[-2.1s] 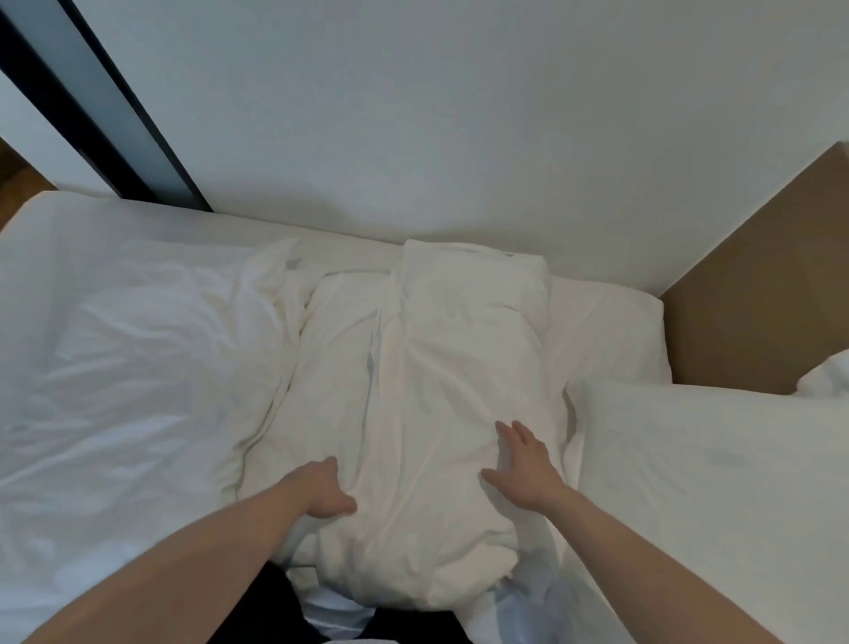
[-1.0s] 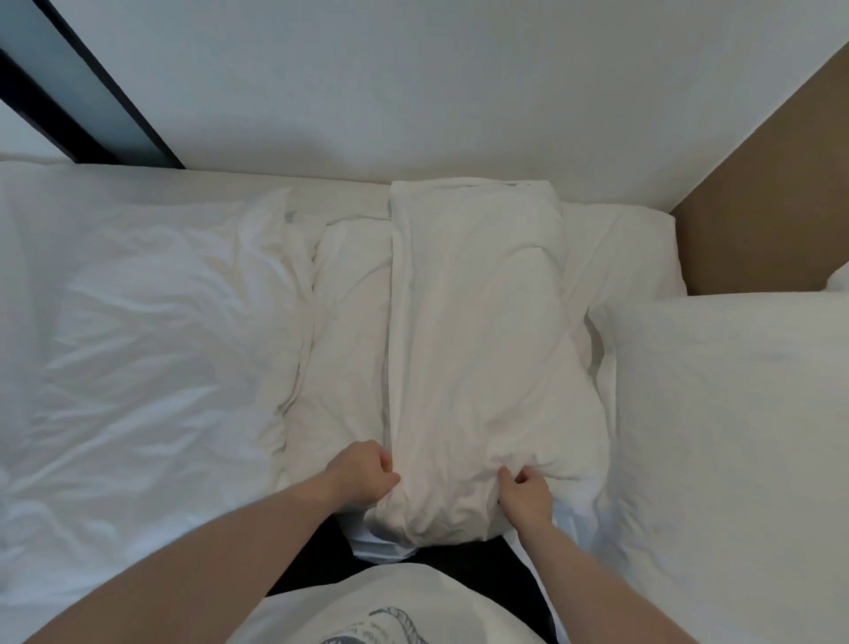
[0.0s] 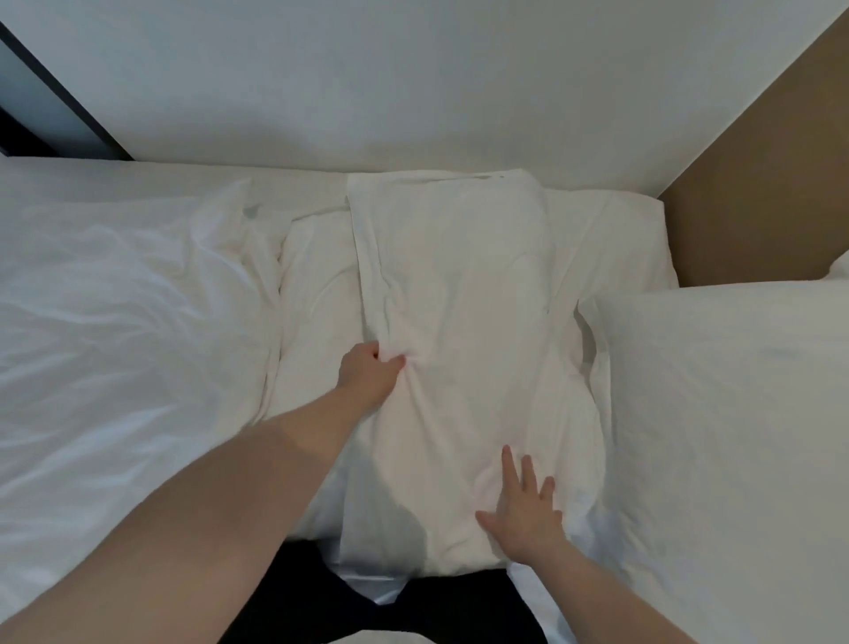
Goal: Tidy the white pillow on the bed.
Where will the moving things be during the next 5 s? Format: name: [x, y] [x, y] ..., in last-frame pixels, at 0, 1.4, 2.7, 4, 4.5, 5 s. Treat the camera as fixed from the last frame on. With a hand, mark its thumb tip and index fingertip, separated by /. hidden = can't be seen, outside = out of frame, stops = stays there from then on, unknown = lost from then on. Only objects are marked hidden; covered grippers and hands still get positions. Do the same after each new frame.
white folded duvet: [325, 359] [274, 365] [282, 365] [319, 356] [319, 356] [349, 368]
left hand: [403, 355]/[390, 358] [176, 365]/[181, 355] [158, 361]/[141, 361] [257, 405]/[267, 377] [417, 459]/[427, 418] [428, 483]/[434, 438]
right hand: [479, 508]/[511, 448] [190, 460]/[255, 417] [187, 501]/[191, 455] [282, 495]/[302, 453] [527, 444]/[553, 409] [546, 431]/[582, 412]

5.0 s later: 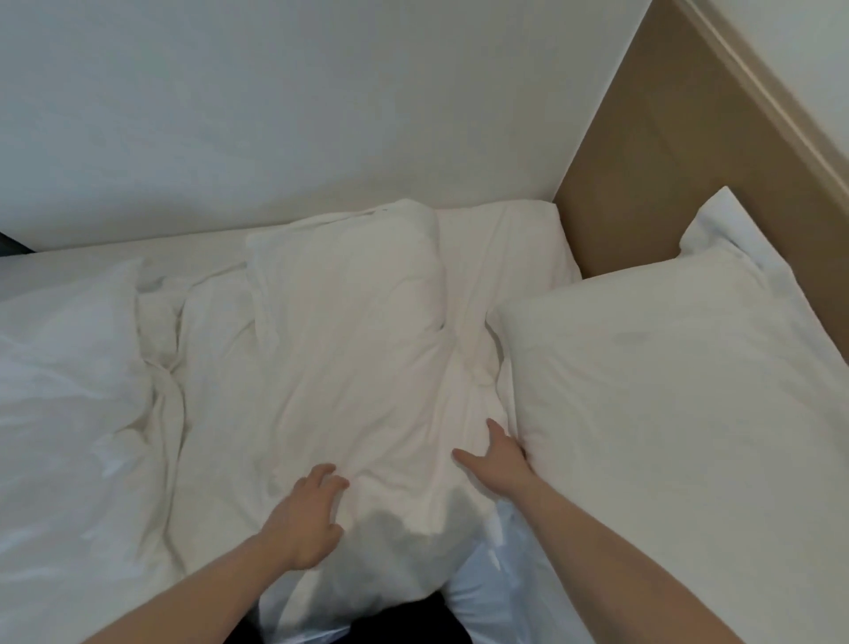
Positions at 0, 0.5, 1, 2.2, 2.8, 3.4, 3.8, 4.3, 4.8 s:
white folded duvet: [279, 418] [269, 423] [272, 443] [281, 431] [276, 414] [185, 467] [219, 450] [219, 447] [275, 424]
left hand: [337, 526]/[345, 478] [356, 566]/[367, 513] [307, 562]/[290, 555] [284, 339]/[249, 338] [269, 358]/[248, 329] [159, 629]/[153, 573] [37, 641]/[57, 597] outside outside/[25, 569]
right hand: [452, 449]/[494, 422] [443, 465]/[481, 440] [487, 513]/[498, 480] [378, 379]/[402, 331] [399, 447]/[423, 401] [219, 575]/[233, 509] [129, 591]/[198, 545] outside/[20, 638] [76, 618]/[129, 570]

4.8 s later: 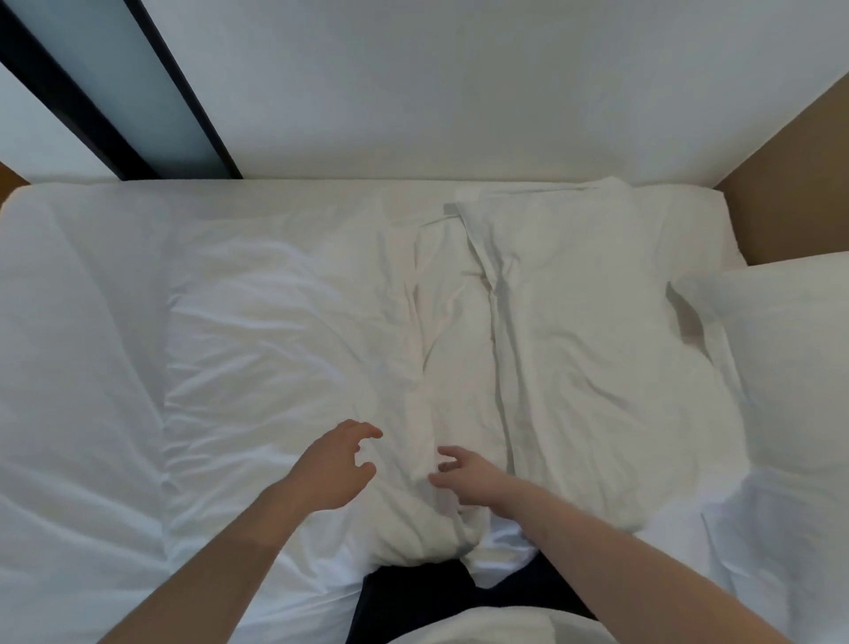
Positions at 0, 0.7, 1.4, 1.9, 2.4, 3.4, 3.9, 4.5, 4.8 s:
white folded duvet: [444, 372] [444, 372] [454, 370] [463, 386] [367, 357] [304, 388] [287, 400] stops
left hand: [371, 462]/[383, 433] [526, 407]/[535, 384] [623, 415]/[615, 394] [736, 440]/[633, 378] [274, 532]/[292, 476] [192, 346]/[181, 340] [164, 399]/[106, 385] [248, 345]/[219, 315] [180, 384]/[123, 398]
right hand: [427, 477]/[434, 452] [712, 398]/[733, 383] [695, 399]/[679, 395] [663, 360]/[650, 332] [255, 431]/[235, 363] [316, 539]/[297, 500] [361, 478]/[361, 422] [326, 561]/[326, 511] [389, 432]/[402, 408]

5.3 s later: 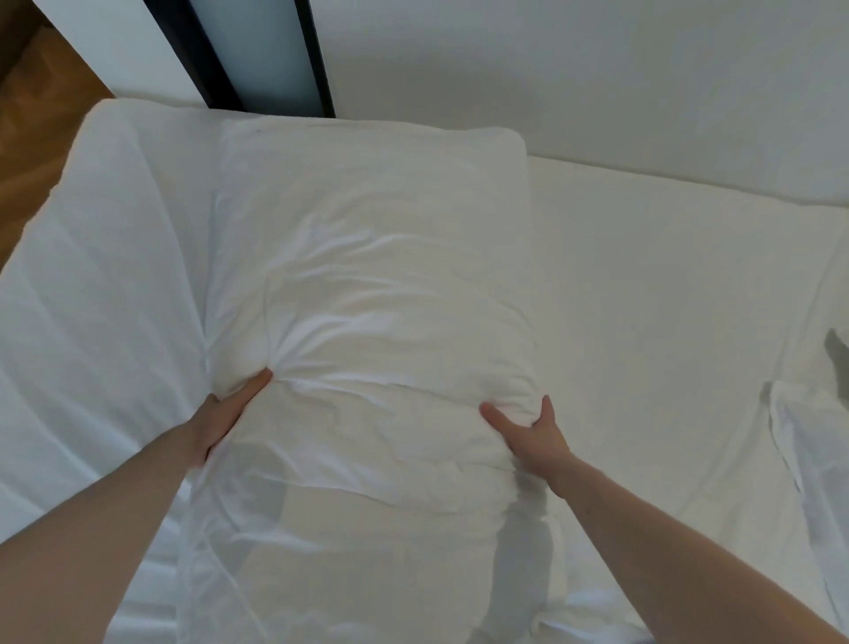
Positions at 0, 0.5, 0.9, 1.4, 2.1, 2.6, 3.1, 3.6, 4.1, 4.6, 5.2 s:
white folded duvet: [378, 385] [459, 363] [675, 350] stops
large white pillow: [842, 332] [842, 332] [842, 332] [842, 332] [842, 332] outside outside [719, 358] [326, 396] [416, 313] [416, 313]
left hand: [260, 379]/[248, 396] [334, 305]/[303, 298] [574, 265]/[525, 263] [640, 460]/[629, 379] outside outside outside [709, 249]/[663, 277] [67, 301]/[114, 321] [220, 389]/[206, 364] [702, 430]/[698, 376]
right hand: [482, 405]/[539, 397] [624, 376]/[634, 362] outside [771, 502]/[772, 446] outside outside unknown

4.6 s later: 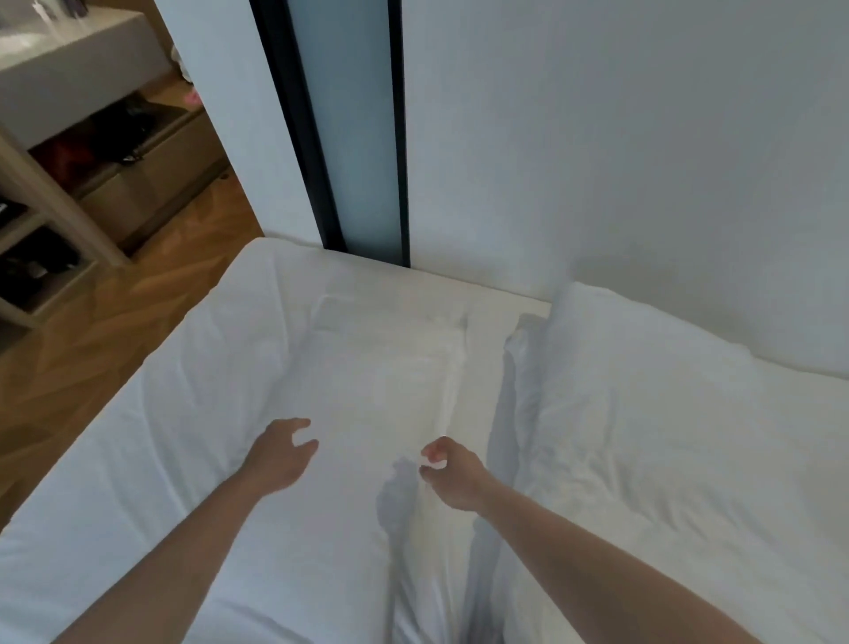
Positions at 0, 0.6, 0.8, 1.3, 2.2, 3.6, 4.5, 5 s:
white pillow with small tag: outside outside outside outside outside [598, 389] [355, 395] [355, 395]
left hand: [314, 444]/[306, 426] [635, 520]/[638, 483] [796, 605]/[795, 559] outside outside [555, 400]/[531, 370] [315, 413]/[298, 384] [441, 445]/[458, 418]
right hand: [424, 466]/[423, 459] [778, 590]/[792, 549] outside outside outside [704, 380]/[740, 423] [404, 468]/[404, 419] [536, 472]/[531, 426]

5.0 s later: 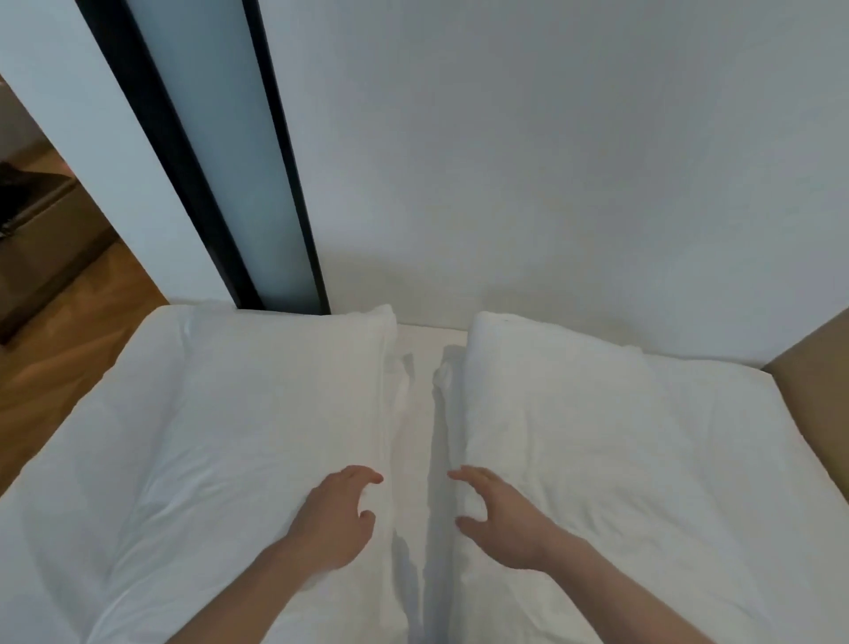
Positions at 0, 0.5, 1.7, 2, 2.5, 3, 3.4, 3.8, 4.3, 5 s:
white folded duvet: [597, 478] [597, 478] [551, 515] [552, 523] [552, 523] [557, 516] [560, 514] [616, 511] outside outside
left hand: [365, 505]/[381, 472] [549, 563]/[492, 520] outside outside [505, 489]/[442, 497] [504, 502]/[472, 512] [519, 499]/[496, 516] [585, 488]/[556, 486] [844, 483]/[806, 464] outside/[783, 576]
right hand: [460, 514]/[451, 467] [695, 590]/[694, 536] outside outside [665, 592]/[682, 565] [677, 518]/[728, 527] [684, 528]/[714, 530] [772, 548]/[775, 533] outside outside

